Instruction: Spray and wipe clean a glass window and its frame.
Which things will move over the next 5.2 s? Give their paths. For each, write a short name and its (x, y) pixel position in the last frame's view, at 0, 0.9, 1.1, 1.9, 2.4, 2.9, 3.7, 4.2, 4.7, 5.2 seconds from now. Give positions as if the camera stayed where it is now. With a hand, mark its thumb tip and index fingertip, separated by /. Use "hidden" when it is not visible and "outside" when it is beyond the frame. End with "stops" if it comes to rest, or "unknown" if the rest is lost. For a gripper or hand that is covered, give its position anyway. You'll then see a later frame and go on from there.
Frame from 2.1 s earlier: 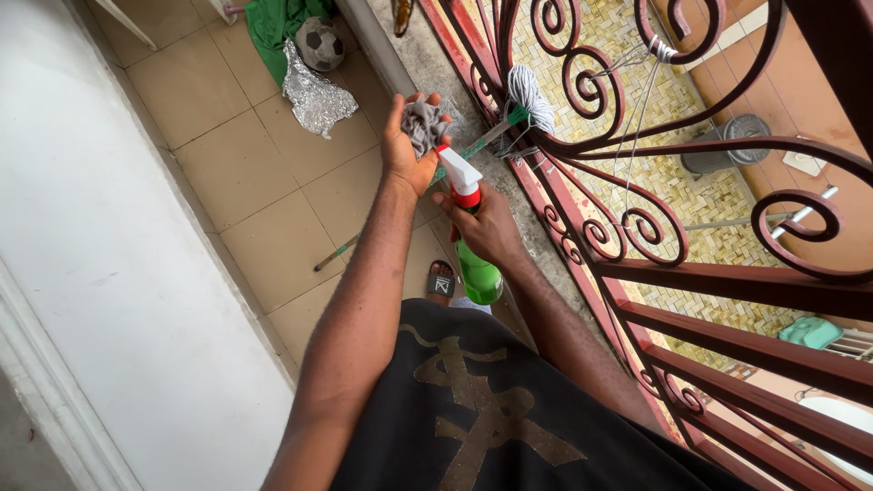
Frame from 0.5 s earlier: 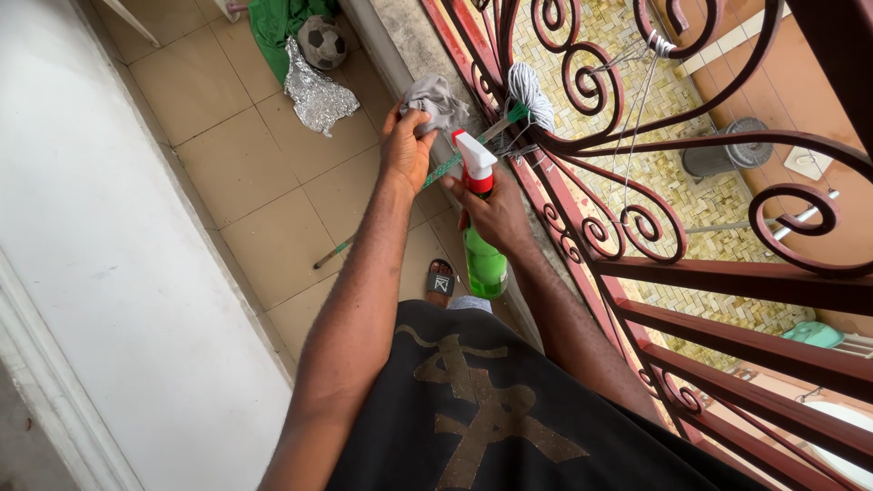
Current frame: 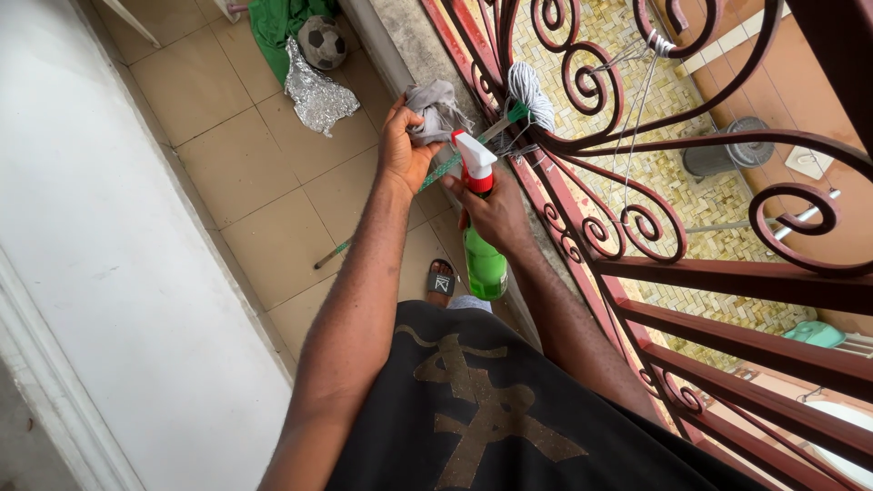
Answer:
grey cleaning cloth: (434, 112) (436, 121) (427, 120) (422, 128) (434, 118) (431, 120) (432, 123) (434, 124) stops
left hand: (417, 118)/(416, 85) (420, 111)/(419, 102) (416, 100)/(414, 95) (386, 97)/(413, 108) (403, 96)/(427, 94) (402, 97)/(426, 96) (402, 100)/(427, 100) (401, 106)/(430, 102) (402, 107)/(429, 103) (424, 106)/(423, 103)
right hand: (446, 181)/(460, 179) (443, 186)/(459, 186) (441, 189)/(458, 192) (437, 198)/(454, 197) (446, 178)/(457, 181) (449, 170)/(459, 175) (455, 172)/(465, 175) (445, 177)/(460, 190) (447, 175)/(459, 184) (448, 173)/(467, 186)

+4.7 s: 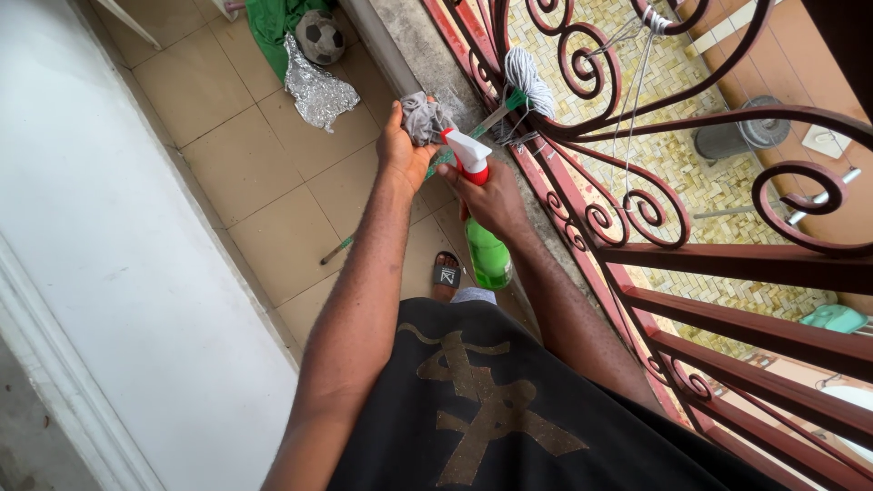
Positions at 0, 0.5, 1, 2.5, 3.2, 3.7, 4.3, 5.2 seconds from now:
green spray bottle with red and white trigger: (482, 215) (484, 214) (482, 216) (484, 220) (533, 196) (554, 181) (549, 176) hidden
grey cleaning cloth: (426, 119) (432, 121) (433, 118) (427, 137) (467, 145) (514, 191) (486, 178) outside
left hand: (395, 101)/(423, 95) (416, 99)/(416, 97) (409, 93)/(427, 89) (394, 89)/(409, 116) (457, 113)/(466, 117) (511, 159)/(516, 165) (481, 152)/(487, 155) outside
right hand: (440, 169)/(453, 178) (441, 167)/(461, 180) (438, 173)/(456, 184) (442, 185)/(454, 185) (524, 162)/(527, 161) (550, 164)/(558, 165) (528, 188)/(537, 196) outside

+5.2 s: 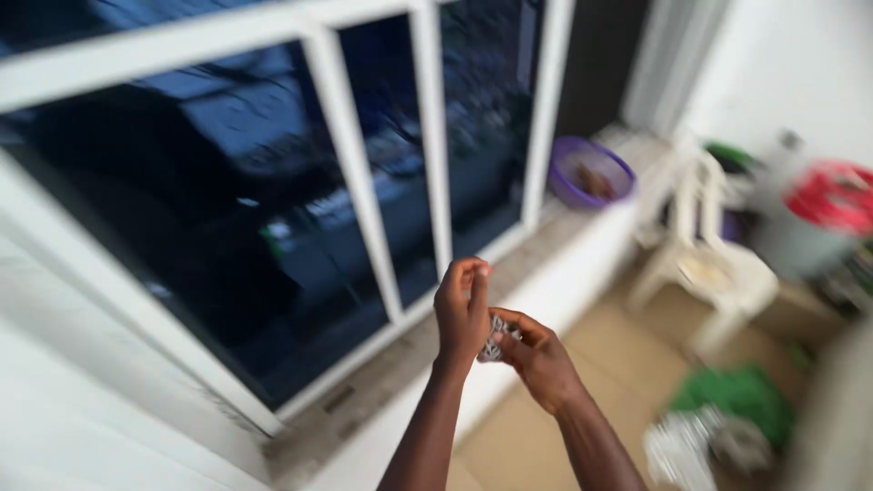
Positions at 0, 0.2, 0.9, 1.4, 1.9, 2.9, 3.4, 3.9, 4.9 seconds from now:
grey cleaning cloth: (498, 338) (410, 227) outside outside outside outside outside outside outside
left hand: (484, 269)/(485, 268) (351, 210)/(350, 205) outside outside outside outside outside outside outside
right hand: (497, 333)/(488, 316) (422, 234)/(425, 205) (129, 15)/outside outside outside outside outside outside (238, 7)/outside

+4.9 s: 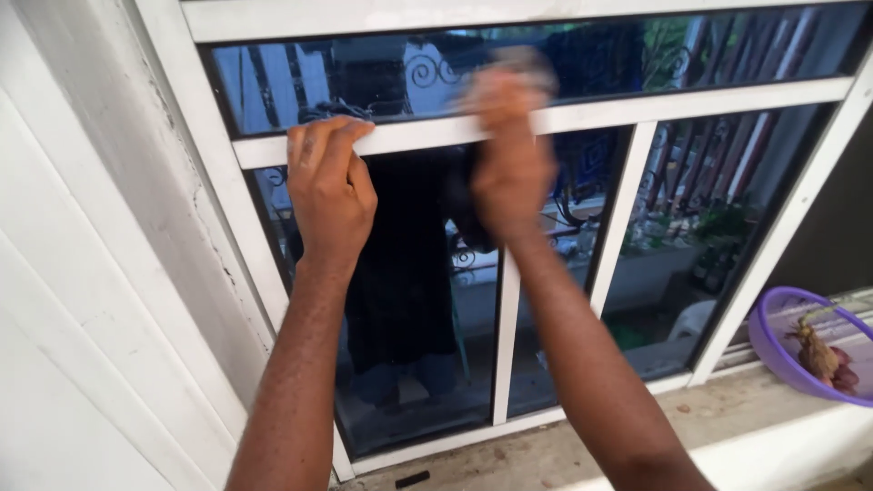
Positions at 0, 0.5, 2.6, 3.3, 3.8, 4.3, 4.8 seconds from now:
grey cleaning cloth: (505, 82) (517, 106) hidden hidden hidden (767, 331) (734, 121)
right hand: (501, 128)/(483, 88) (500, 156)/(487, 116) unknown

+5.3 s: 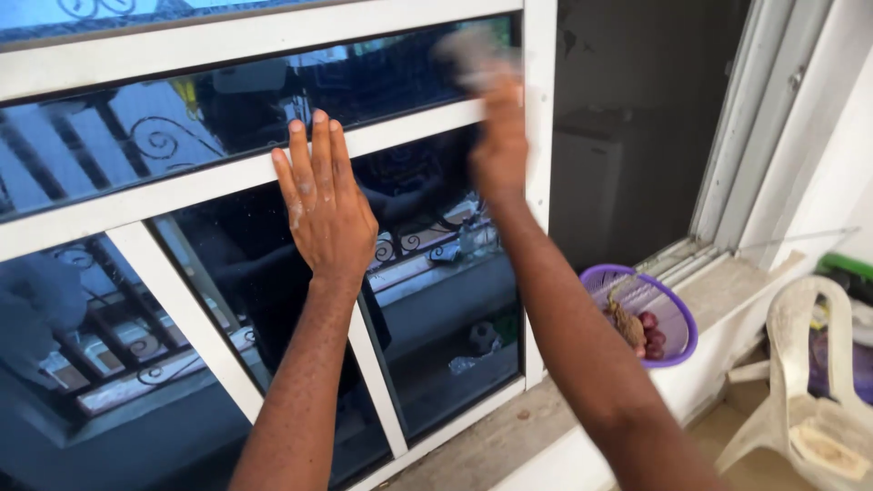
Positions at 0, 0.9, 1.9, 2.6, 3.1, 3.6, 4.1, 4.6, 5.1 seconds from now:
grey cleaning cloth: (477, 57) (449, 36) outside (271, 36) (112, 41) (27, 93) outside (13, 141) outside
left hand: (345, 179)/(330, 124) (366, 134)/(360, 121) (388, 126)/(381, 118) (141, 74)/outside outside outside outside outside outside
right hand: (477, 119)/(463, 77) (465, 66)/(446, 39) outside (272, 62)/outside (45, 41)/outside outside outside (41, 186)/outside outside

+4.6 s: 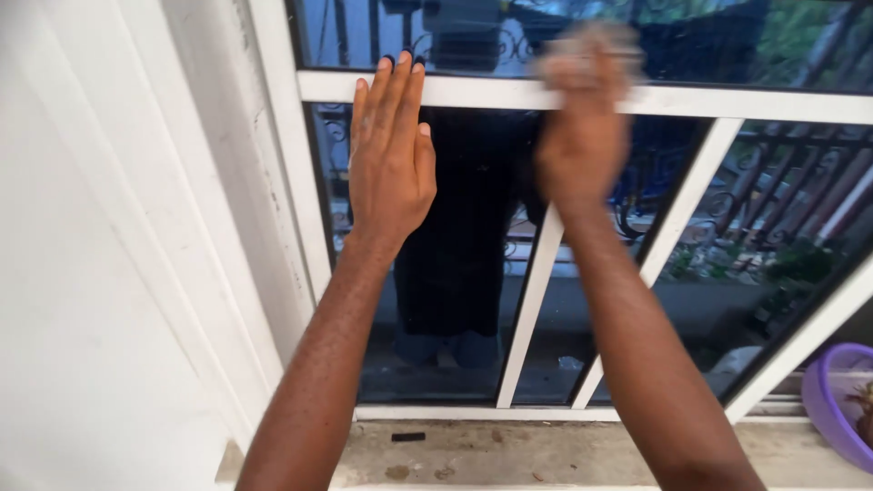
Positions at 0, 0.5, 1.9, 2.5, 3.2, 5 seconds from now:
grey cleaning cloth: (589, 65) (373, 62) (660, 135) (656, 167) (642, 219) (814, 222)
left hand: (420, 125)/(415, 67) (361, 124)/(333, 76) (545, 119)/(530, 85) (543, 133)/(525, 90) (575, 118)/(557, 73) unknown
right hand: (567, 100)/(560, 60) (358, 114)/(349, 73) (644, 164)/(645, 132) (632, 201)/(649, 161) (624, 237)/(648, 196) (783, 222)/(823, 202)

